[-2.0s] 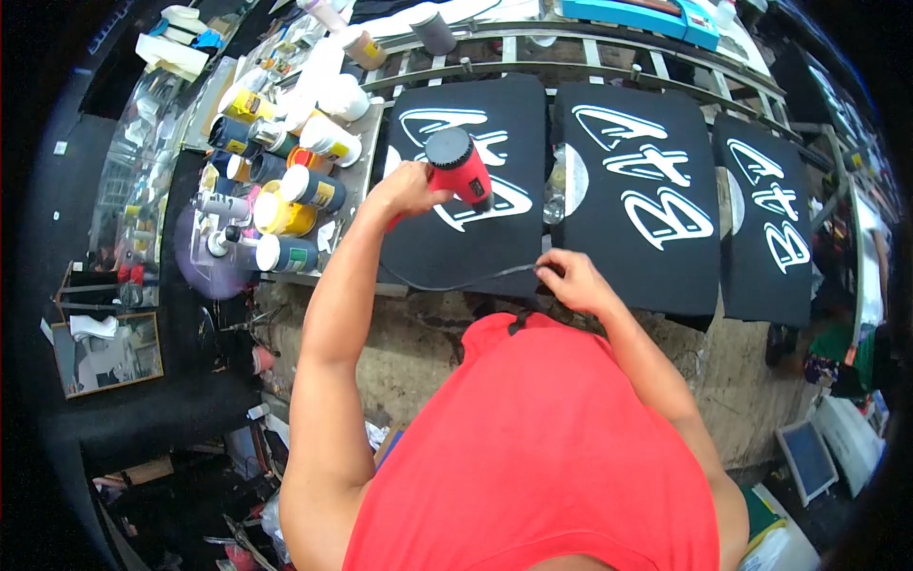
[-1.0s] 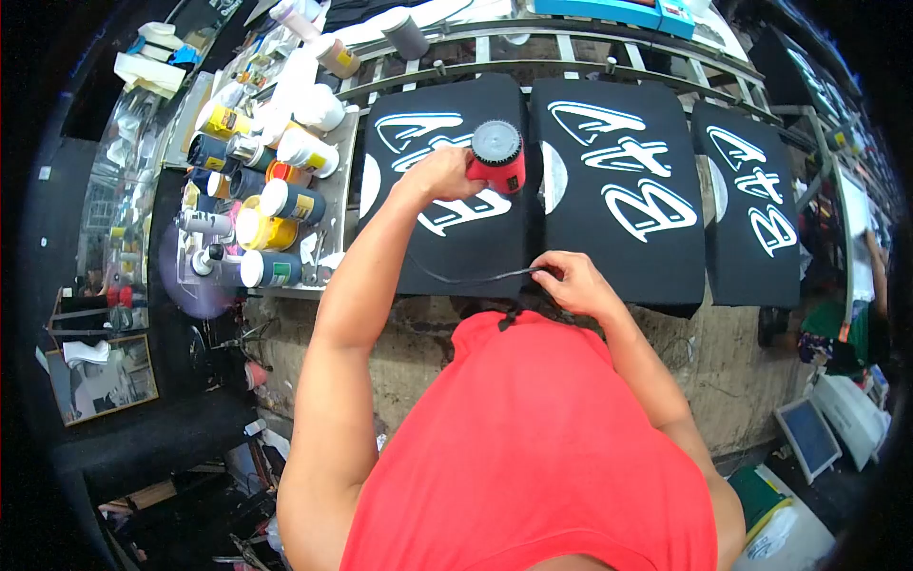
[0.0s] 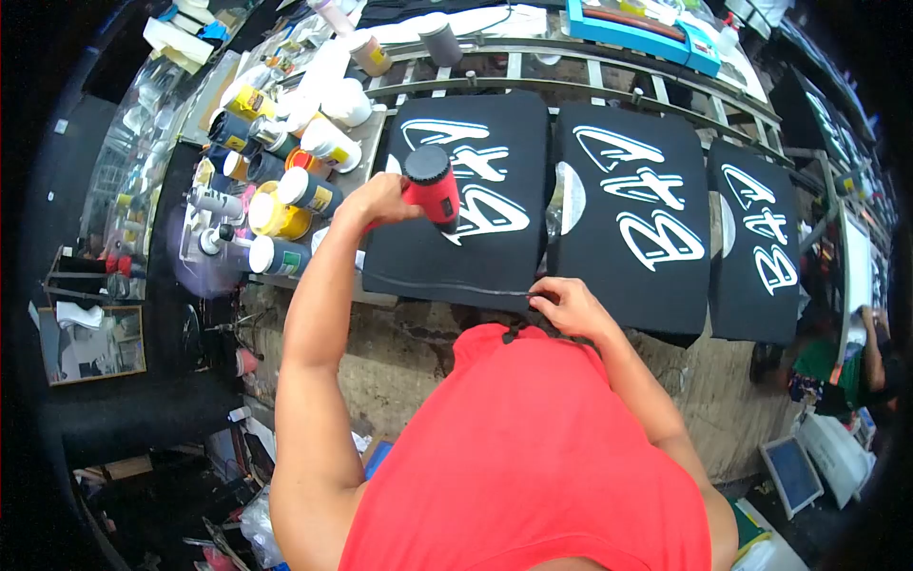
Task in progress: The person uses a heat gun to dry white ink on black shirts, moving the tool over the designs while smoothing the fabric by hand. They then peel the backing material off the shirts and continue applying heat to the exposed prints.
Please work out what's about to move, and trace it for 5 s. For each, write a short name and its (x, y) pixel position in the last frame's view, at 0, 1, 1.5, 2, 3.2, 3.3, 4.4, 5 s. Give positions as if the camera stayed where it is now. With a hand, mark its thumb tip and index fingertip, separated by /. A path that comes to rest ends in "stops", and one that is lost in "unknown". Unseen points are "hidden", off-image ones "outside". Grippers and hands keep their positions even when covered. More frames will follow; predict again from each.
red heat gun: (431, 187) (464, 185) (514, 158) (430, 152) (608, 90) (614, 84) (674, 101) (624, 80)
left hand: (418, 209)/(406, 196) (455, 206)/(446, 192) (504, 185)/(496, 167) (428, 170)/(419, 176) (611, 111)/(593, 92) (616, 105)/(601, 86) (667, 110)/(655, 98) (618, 95)/(605, 84)
right hand: (534, 297)/(534, 291) (530, 306)/(530, 299) (540, 314)/(538, 306) (555, 324)/(556, 317) (731, 248)/(739, 233) stops

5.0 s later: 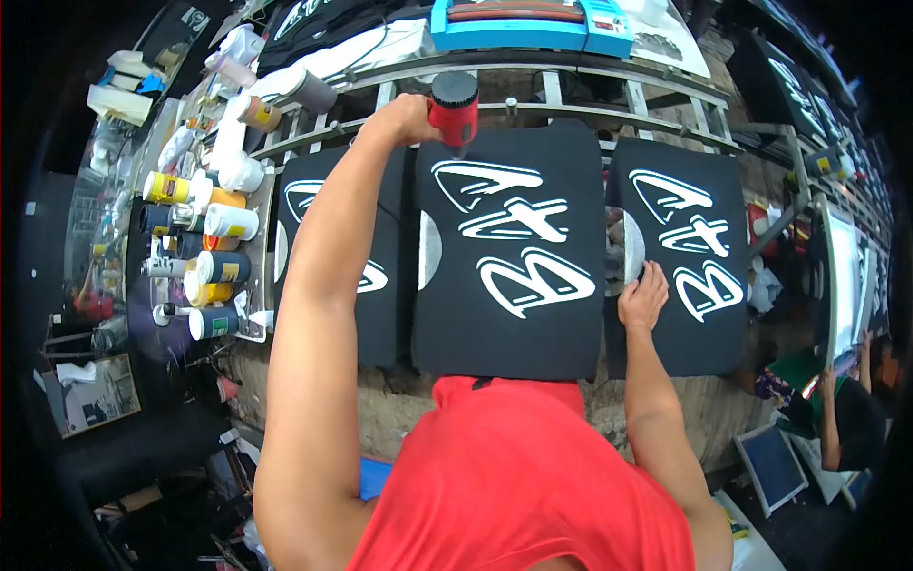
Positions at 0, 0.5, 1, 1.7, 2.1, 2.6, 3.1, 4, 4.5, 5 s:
red heat gun: (452, 111) (412, 121) (452, 121) (516, 126) (547, 133) (525, 138) (469, 127) (430, 152) (459, 149) (507, 138)
left hand: (440, 137)/(431, 123) (404, 146)/(389, 134) (439, 143)/(428, 129) (501, 151)/(493, 129) (527, 155)/(524, 133) (504, 161)/(503, 139) (455, 149)/(447, 128) (414, 179)/(406, 160) (442, 175)/(434, 156) (487, 163)/(482, 140)

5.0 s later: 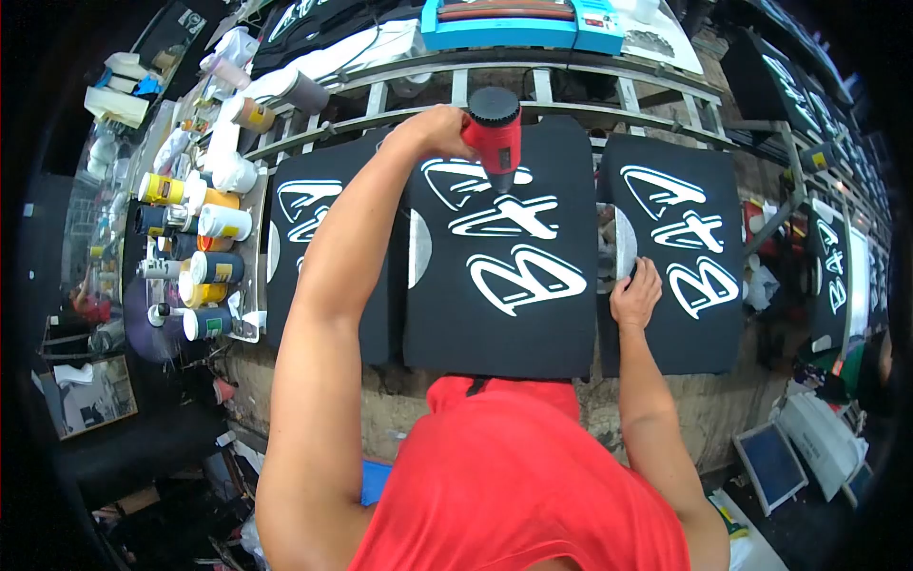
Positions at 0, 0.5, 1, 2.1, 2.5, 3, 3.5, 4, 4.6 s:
red heat gun: (494, 134) (535, 127) (467, 130) (437, 184) (471, 174) (508, 156) (555, 159) (553, 170) (488, 178)
left hand: (474, 159)/(469, 137) (515, 154)/(510, 135) (451, 155)/(441, 135) (420, 214)/(405, 195) (454, 205)/(439, 185) (488, 183)/(474, 164) (532, 179)/(516, 164) (534, 199)/(516, 172) (467, 207)/(453, 185)

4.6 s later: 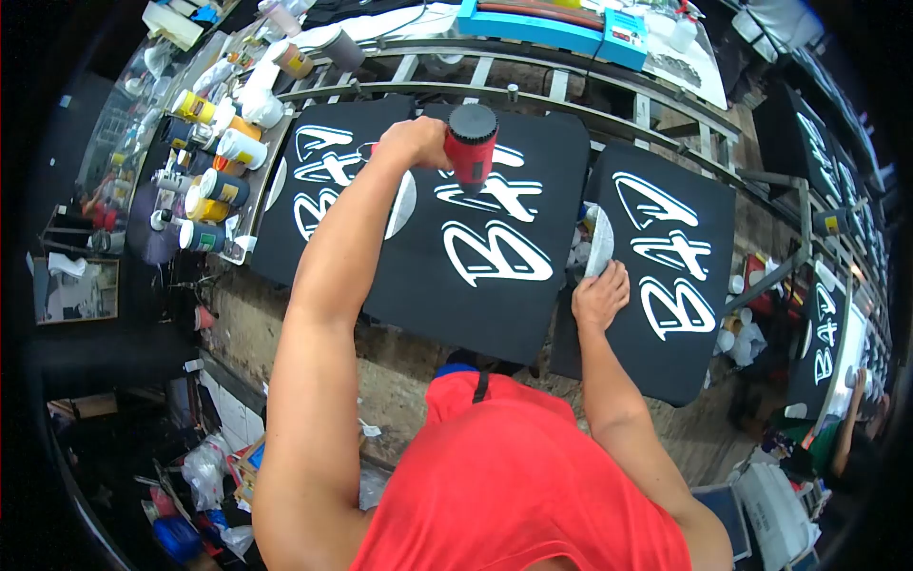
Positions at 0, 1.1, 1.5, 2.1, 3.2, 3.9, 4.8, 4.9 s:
red heat gun: (471, 144) (457, 153) (497, 154) (550, 167) (424, 160) (433, 186) (485, 179) (498, 184)
left hand: (444, 164)/(439, 145) (434, 175)/(426, 158) (469, 177)/(464, 157) (517, 184)/(514, 167) (393, 177)/(390, 158) (406, 197)/(402, 183) (449, 189)/(449, 177) (461, 188)/(463, 176)

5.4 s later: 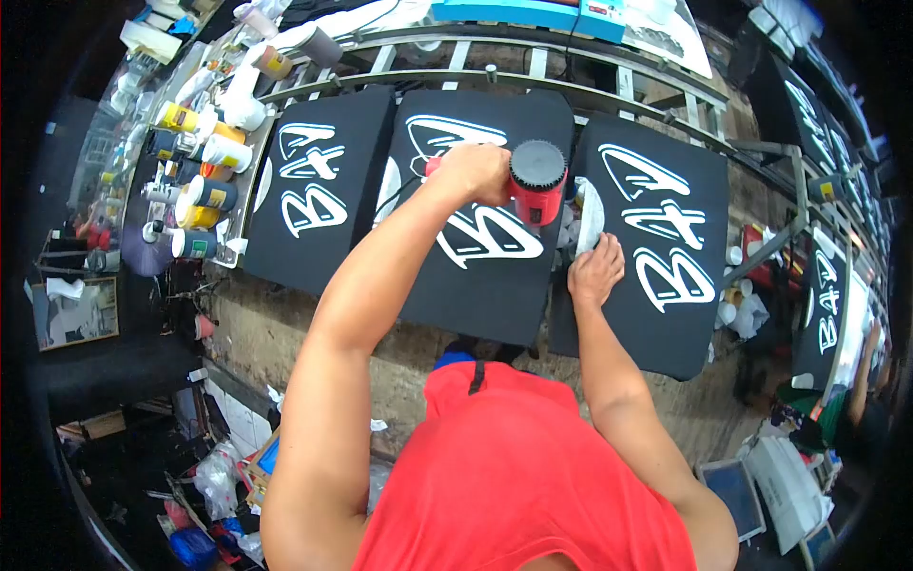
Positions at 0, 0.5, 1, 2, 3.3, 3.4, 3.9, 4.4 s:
red heat gun: (535, 181) (527, 193) (479, 169) (445, 190) (438, 231) (445, 229) (500, 216) (542, 209)
left hand: (500, 192)/(498, 174) (492, 196)/(486, 180) (439, 174)/(438, 162) (417, 202)/(408, 187) (410, 239)/(409, 219) (414, 240)/(412, 221) (470, 221)/(468, 208) (504, 212)/(507, 198)

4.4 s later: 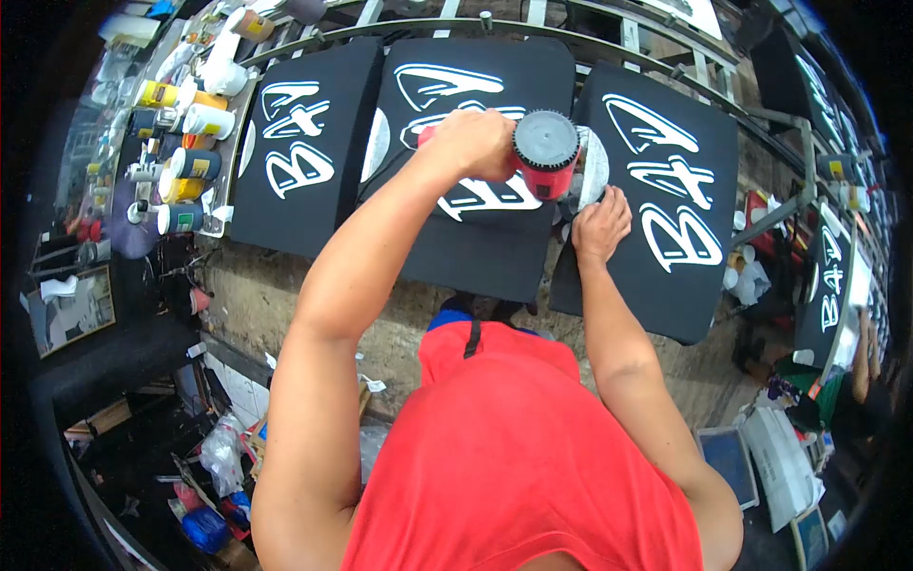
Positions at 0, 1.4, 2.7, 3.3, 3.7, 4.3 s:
red heat gun: (544, 156) (310, 252) (545, 180) (541, 166) (552, 186) (459, 202)
left hand: (501, 158)/(504, 144) (327, 279)/(326, 277) (358, 140)/(354, 102) (344, 148)/(368, 112) (344, 146)/(369, 116) (348, 150)/(370, 125)
right hand: (595, 201)/(609, 183) (465, 214)/(476, 179) (539, 219)/(560, 197) (534, 201)/(565, 184) (541, 218)/(565, 200) (447, 240)/(482, 218)

